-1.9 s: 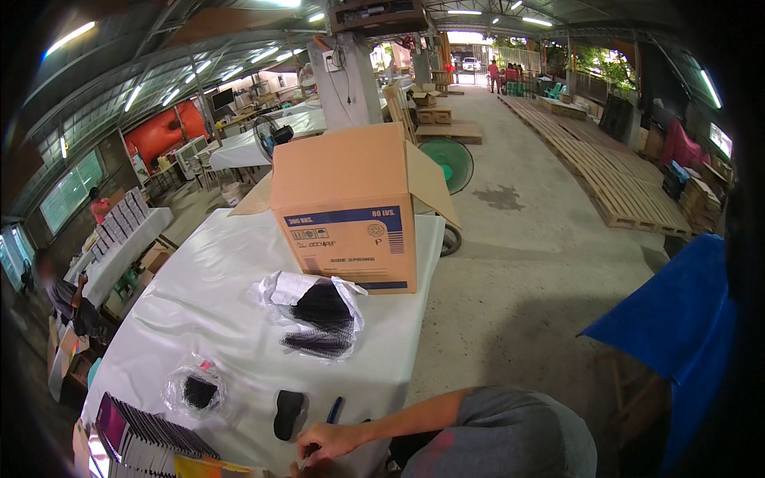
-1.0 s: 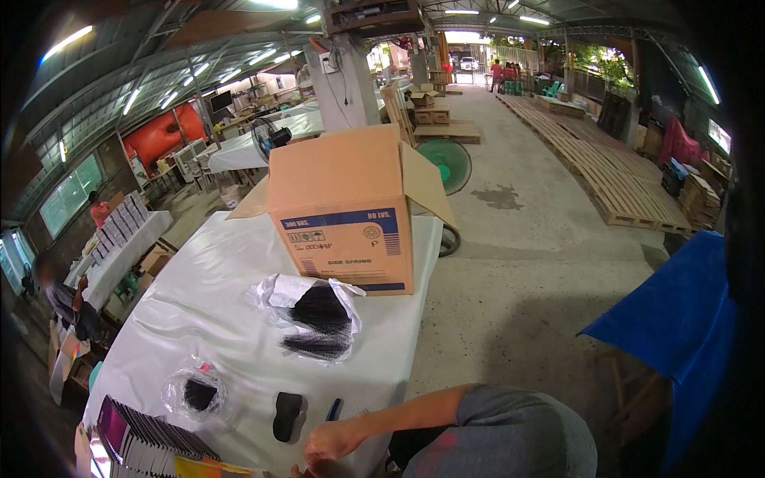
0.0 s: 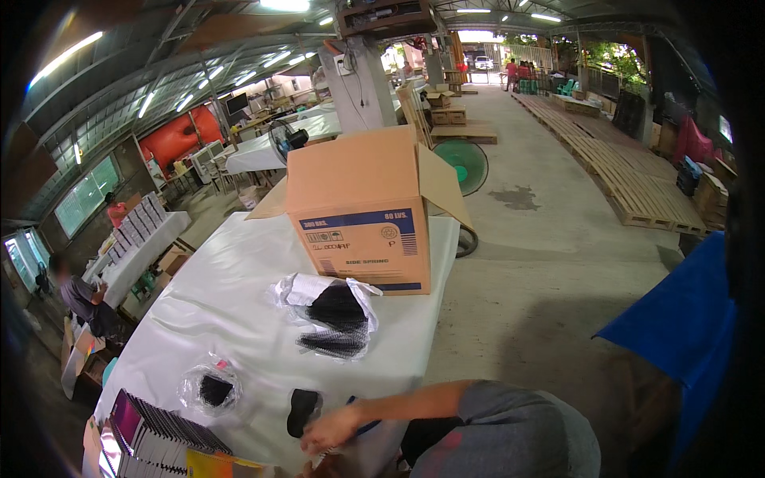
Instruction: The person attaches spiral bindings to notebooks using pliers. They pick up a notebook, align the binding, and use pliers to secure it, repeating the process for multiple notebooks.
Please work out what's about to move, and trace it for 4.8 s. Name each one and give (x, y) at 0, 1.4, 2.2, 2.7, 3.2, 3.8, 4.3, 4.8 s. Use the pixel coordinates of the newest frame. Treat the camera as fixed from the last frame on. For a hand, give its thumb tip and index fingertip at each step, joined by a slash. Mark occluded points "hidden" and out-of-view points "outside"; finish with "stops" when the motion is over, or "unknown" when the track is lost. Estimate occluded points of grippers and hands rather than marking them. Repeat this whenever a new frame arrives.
black rubber pad: (301, 411) (304, 446) (316, 417) (316, 417) (316, 417) (327, 416) (308, 426) (322, 453)
left hand: (324, 463)/(307, 465) (335, 469)/outside (337, 465)/(316, 475) (342, 467)/(320, 476) (342, 466)/(322, 475) (345, 461)/(320, 471) (338, 464)/(311, 471) (328, 467)/(305, 471)
right hand: (320, 449)/(308, 446) (320, 437)/(302, 435) outside outside outside (337, 421)/(329, 411) (328, 429)/(306, 427) (328, 448)/(318, 452)

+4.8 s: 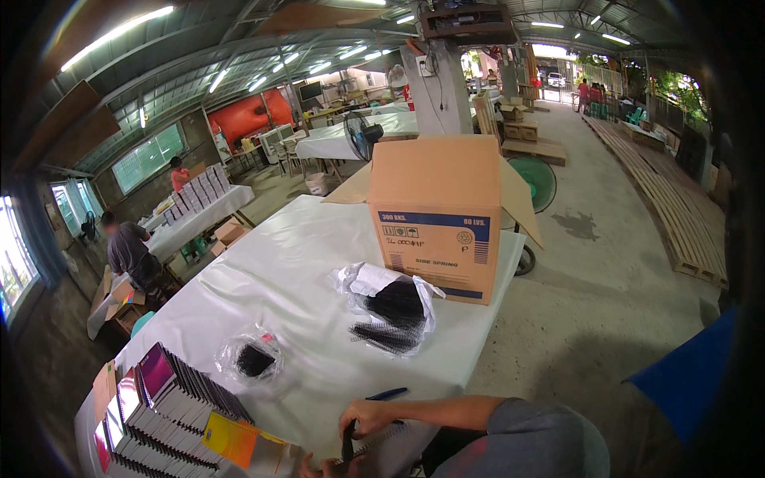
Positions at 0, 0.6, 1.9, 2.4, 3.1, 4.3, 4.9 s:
black rubber pad: (348, 442) (333, 448) (308, 454) (330, 377) (336, 381) stops
blue-handled pliers: (385, 398) (385, 398) (385, 398) (385, 398) (380, 409) (337, 467) (388, 397)
yellow-orange notebook: hidden hidden hidden (354, 455) (326, 453) (291, 446) (293, 471)
black spiral coil: (375, 443) (375, 443) (355, 453) (350, 447) (315, 440) (289, 433) (274, 463)
left hand: (350, 457)/(326, 456) (342, 455)/(319, 455) (338, 452)/(317, 453) (336, 454)/(317, 454) (319, 470)/(311, 470) (310, 461)/(304, 469) outside
right hand: (356, 439)/(345, 440) (339, 450)/(330, 448) (307, 464)/(306, 461) (338, 385)/(326, 373) (384, 421)/(366, 405) (351, 474)/(322, 467) (396, 415)/(377, 400)

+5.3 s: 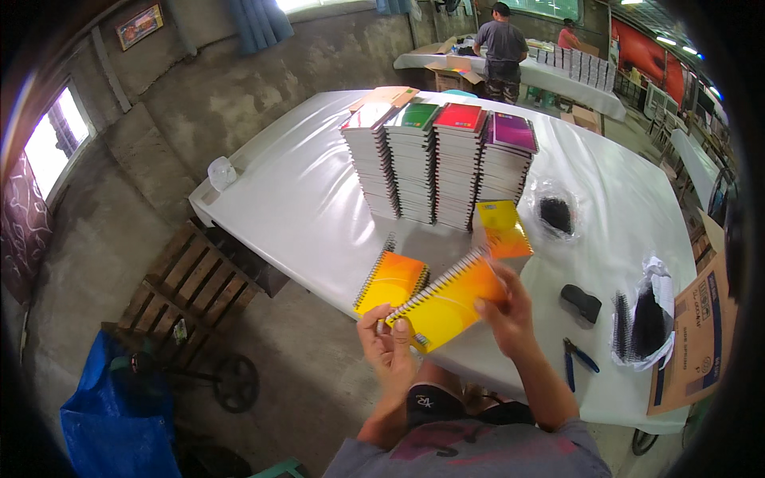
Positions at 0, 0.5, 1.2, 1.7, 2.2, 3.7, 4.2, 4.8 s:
yellow-orange notebook: (449, 304) (395, 293) (393, 292) (397, 285) stops
yellow-orange notebook: (503, 229) (503, 229) (503, 229) (503, 229) (507, 232) (512, 331) stops
black spiral coil: (435, 287) (416, 311) (416, 305) (414, 296) stops
left hand: (402, 323)/(381, 302) (345, 319)/(352, 294) (349, 315)/(364, 291) (337, 318)/(339, 297) (419, 382)/(386, 348) (538, 349)/(531, 335) (539, 348)/(533, 335) (540, 349)/(535, 329)
right hand: (481, 304)/(495, 254) (363, 282)/(351, 274) (432, 254)/(414, 255) (444, 252)/(446, 235) (523, 243)/(534, 233) (643, 316)/(651, 311) (603, 325)/(606, 304) (552, 351)/(550, 341)

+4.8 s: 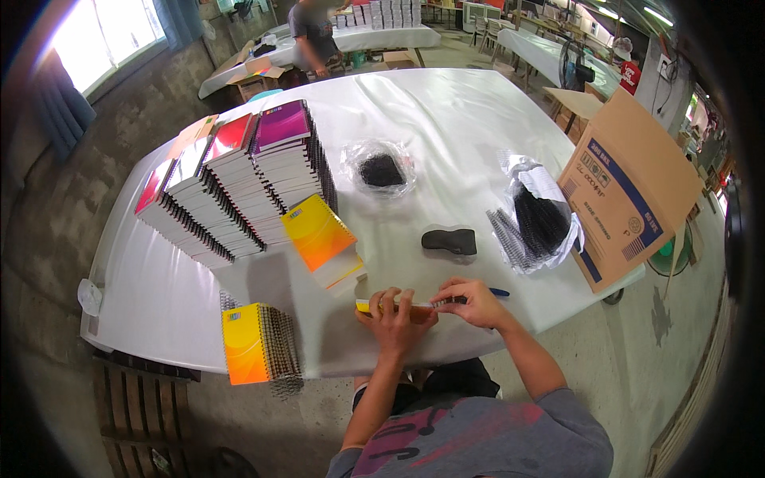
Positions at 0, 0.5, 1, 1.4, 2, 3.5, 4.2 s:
black rubber pad: (448, 241) (448, 241) (442, 240) (444, 298) (417, 288) (402, 292) (391, 283)
black spiral coil: (449, 302) (443, 304) (448, 304) (448, 308) (447, 315) (437, 317) (423, 316)
left hand: (431, 309)/(412, 296) (424, 307)/(409, 295) (426, 309)/(409, 298) (418, 312)/(402, 303) (408, 304)/(392, 300) (408, 294)/(393, 289) (402, 290)/(389, 286)
right hand: (441, 308)/(433, 300) (440, 297)/(433, 284) (452, 250)/(441, 229) (442, 299)/(432, 289) (426, 294)/(418, 286) (401, 301)/(396, 292) (382, 292)/(377, 285)

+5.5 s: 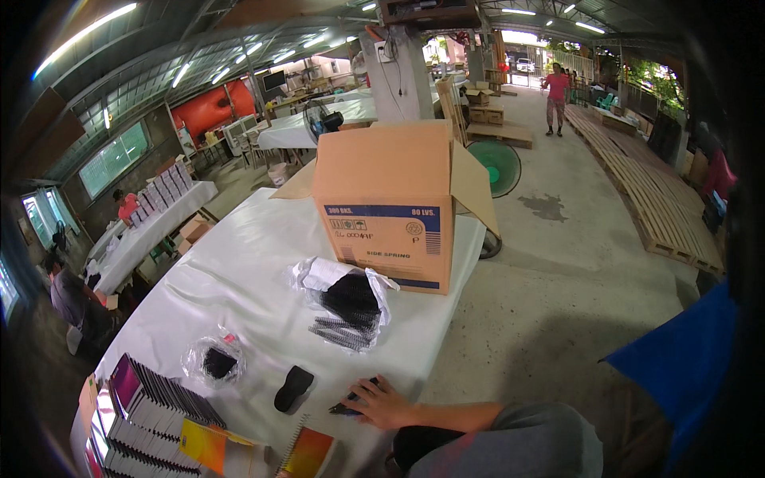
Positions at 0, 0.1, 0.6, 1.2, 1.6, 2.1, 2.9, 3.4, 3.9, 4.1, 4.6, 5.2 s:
blue-handled pliers: (351, 402) (346, 396) (284, 451) (286, 451) (291, 449) (298, 447) (359, 417) (354, 377) stops
yellow-orange notebook: (307, 454) (289, 453) (279, 428) (282, 434) (283, 433) (286, 433) (295, 440) (308, 452) outside (275, 469) outside outside
black spiral coil: (293, 443) (275, 451) (276, 420) (279, 426) (281, 426) (283, 425) (285, 429) (302, 442) outside (249, 469) outside outside
left hand: (281, 475)/(287, 468) (276, 476)/(278, 466) (278, 439)/(265, 438) (282, 439)/(272, 448) (285, 442)/(271, 444) (292, 442)/(275, 442) (272, 456)/(261, 453) (265, 477)/(257, 473) outside outside outside outside
right hand: (355, 418)/(343, 397) (353, 409)/(341, 392) (327, 445)/(298, 434) (322, 451)/(293, 439) (322, 451)/(294, 440) (324, 455)/(296, 443) (367, 431)/(339, 421) (330, 443)/(300, 414) (291, 458)/(271, 440) (274, 449)/(258, 431) outside outside

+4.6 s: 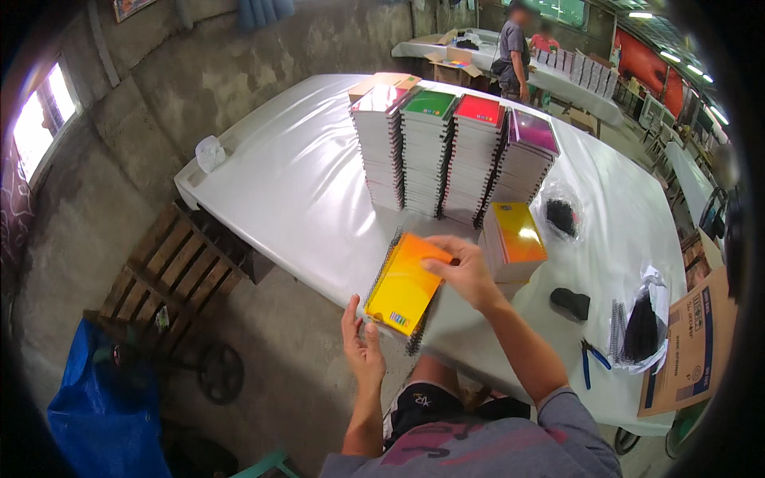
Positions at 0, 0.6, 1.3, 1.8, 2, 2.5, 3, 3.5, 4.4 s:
yellow-orange notebook: (519, 233) (519, 233) (509, 230) (538, 301) (535, 339) (521, 340) (522, 339) (524, 334) (522, 333)
left hand: (369, 323)/(353, 301) (388, 317)/(365, 295) (377, 363)/(340, 343) (537, 345)/(529, 313) (546, 352)/(548, 320) (538, 358)/(530, 337) (540, 355)/(530, 337) (541, 354)/(534, 340) (537, 346)/(539, 327)
right hand: (428, 262)/(427, 245) (426, 255)/(417, 250) (524, 242)/(533, 234) (558, 314)/(562, 308) (538, 346)/(541, 337) (617, 321)/(628, 311) (636, 312)/(642, 293) (553, 353)/(550, 340) (552, 354)/(554, 347)

